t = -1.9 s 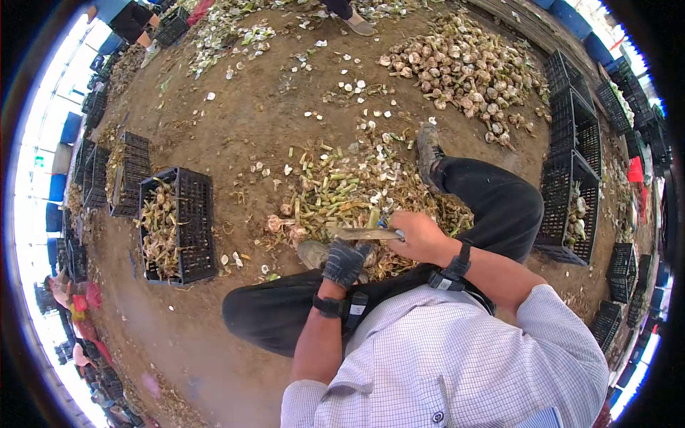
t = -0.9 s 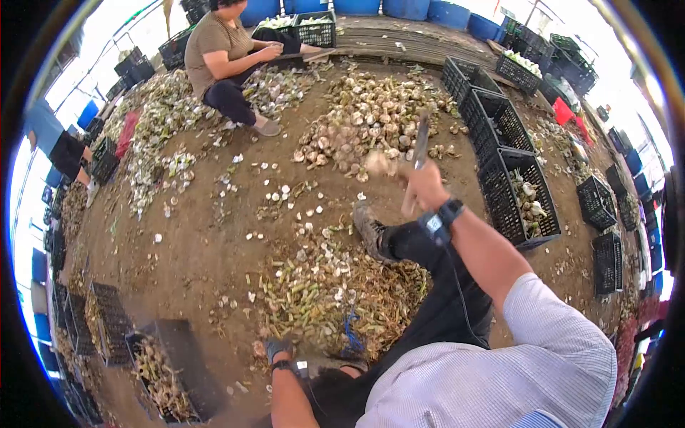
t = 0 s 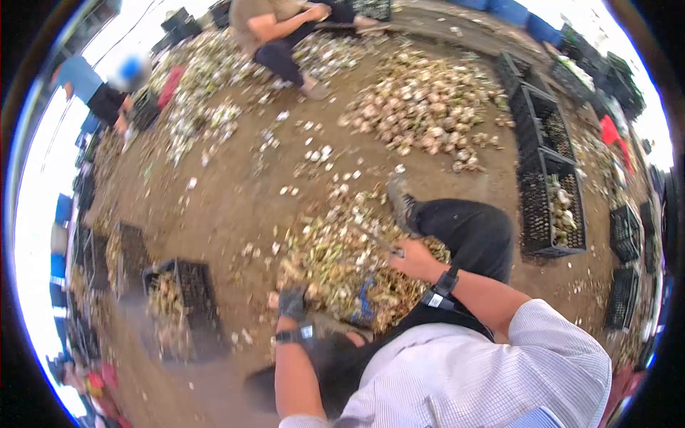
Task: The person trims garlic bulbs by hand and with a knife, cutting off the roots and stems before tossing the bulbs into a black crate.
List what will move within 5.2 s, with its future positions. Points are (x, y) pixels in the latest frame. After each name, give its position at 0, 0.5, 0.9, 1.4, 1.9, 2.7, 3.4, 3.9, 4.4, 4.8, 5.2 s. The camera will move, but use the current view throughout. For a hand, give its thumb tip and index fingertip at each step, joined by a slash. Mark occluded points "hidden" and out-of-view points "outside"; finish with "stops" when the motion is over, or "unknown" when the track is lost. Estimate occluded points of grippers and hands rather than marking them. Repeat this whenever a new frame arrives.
broad-bladed knife: (380, 242) (355, 300) (371, 284) (358, 257) (361, 310) (357, 306) (383, 266) (358, 292) (359, 261) (415, 171) (414, 150)
garlic bulb: (293, 285) (350, 335) (342, 323) (348, 304) (348, 298) (343, 301) (341, 304) (344, 301) (354, 289) (395, 190) hidden
garlic bulb: (273, 301) (273, 301) (273, 301) (273, 301) (273, 301) (273, 301) (273, 301) (273, 301) (273, 301) (281, 291) (290, 281)
left hand: (308, 296)/(309, 284) (348, 310)/(355, 306) (335, 299)/(344, 296) (369, 310)/(356, 290) (366, 312)/(359, 297) (363, 313)/(356, 299) (348, 312)/(341, 297) (359, 306)/(356, 295) (369, 298)/(360, 291) (289, 285)/(271, 285) (285, 294)/(273, 297)
right hand: (388, 258)/(394, 253) (374, 305)/(373, 293) (373, 295)/(380, 284) (357, 289)/(360, 285) (382, 311)/(383, 298) (379, 303)/(378, 292) (391, 272)/(398, 268) (375, 297)/(381, 290) (360, 286)/(366, 274) (403, 199)/(410, 197) (406, 175)/(414, 184)

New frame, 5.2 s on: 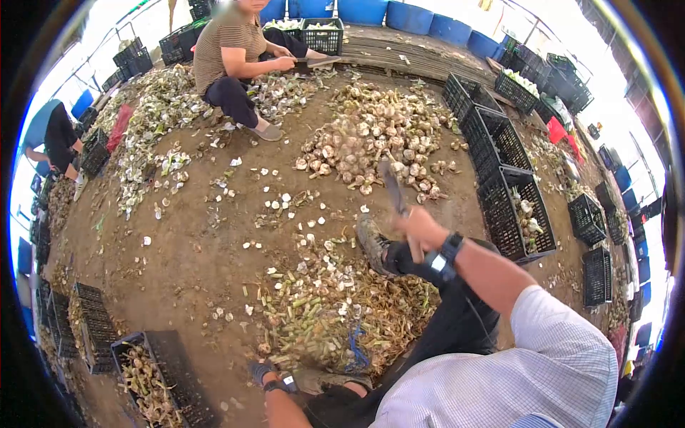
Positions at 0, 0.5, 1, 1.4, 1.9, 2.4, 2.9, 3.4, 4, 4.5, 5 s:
broad-bladed knife: (396, 195) (341, 294) (370, 325) (383, 366) (376, 367) (365, 321) (361, 381) (365, 358) (356, 306) (411, 170) (375, 290)
garlic bulb: (283, 349) (304, 331) (374, 364) (368, 352) (367, 368) (364, 374) (350, 370) (370, 381) (371, 344) hidden hidden
left hand: (268, 354)/(255, 358) (325, 333)/(307, 319) (382, 358)/(363, 341) (384, 363)/(369, 349) (388, 373)/(370, 358) (385, 372)/(361, 355) (367, 375)/(364, 362) (361, 369)/(356, 359) (376, 345)/(364, 335) (277, 352)/(268, 348) (284, 342)/(280, 342)
right hand: (390, 223)/(399, 230) (348, 319)/(350, 311) (383, 352)/(380, 342) (410, 359)/(409, 346) (398, 359)/(395, 346) (378, 349)/(376, 342) (377, 375)/(377, 360) (390, 353)/(390, 344) (369, 333)/(371, 325) (402, 194)/(407, 198) (370, 301)/(378, 290)

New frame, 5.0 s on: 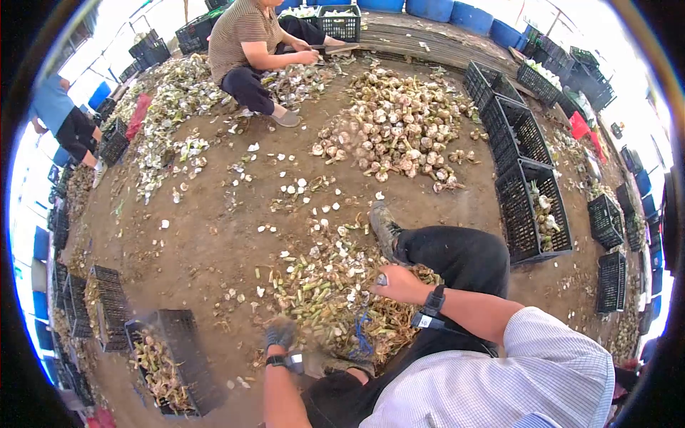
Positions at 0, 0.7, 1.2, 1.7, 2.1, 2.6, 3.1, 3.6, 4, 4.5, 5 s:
broad-bladed knife: (380, 278) (381, 301) (390, 359) (376, 324) (375, 308) (358, 357) (376, 321) (362, 291) (437, 136) (382, 263) (353, 331)
garlic bulb: (280, 323) (399, 366) (384, 354) (386, 373) (386, 368) (349, 380) (347, 397) (361, 329) (419, 161) hidden hidden
left hand: (292, 325)/(288, 325) (392, 349)/(372, 330) (389, 357)/(381, 343) (385, 361)/(382, 349) (397, 350)/(375, 330) (375, 354)/(368, 340) (341, 366)/(353, 351) (368, 331)/(360, 319) (298, 315)/(280, 309) (292, 312)/(280, 308) (347, 338)/(339, 326)
right hand: (373, 289)/(383, 278) (385, 337)/(383, 334) (416, 355)/(416, 341) (404, 329)/(405, 320) (385, 345)/(383, 332) (372, 360)/(374, 347) (392, 324)/(396, 315) (370, 316)/(369, 300) (422, 165)/(428, 167) (377, 271)/(387, 268) (375, 336)/(382, 323)

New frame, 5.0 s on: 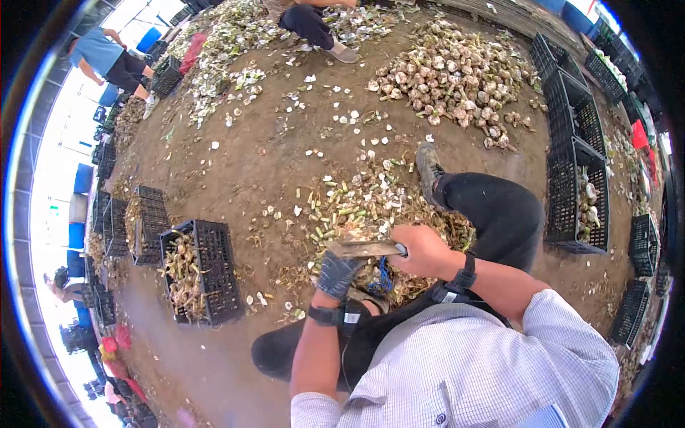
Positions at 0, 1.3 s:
broad-bladed knife: (370, 248) (424, 258)
garlic bulb: (351, 238) (405, 265)
left hand: (365, 259)/(361, 246) (390, 282)/(388, 267)
right hand: (390, 258)/(400, 247) (406, 272)/(414, 254)

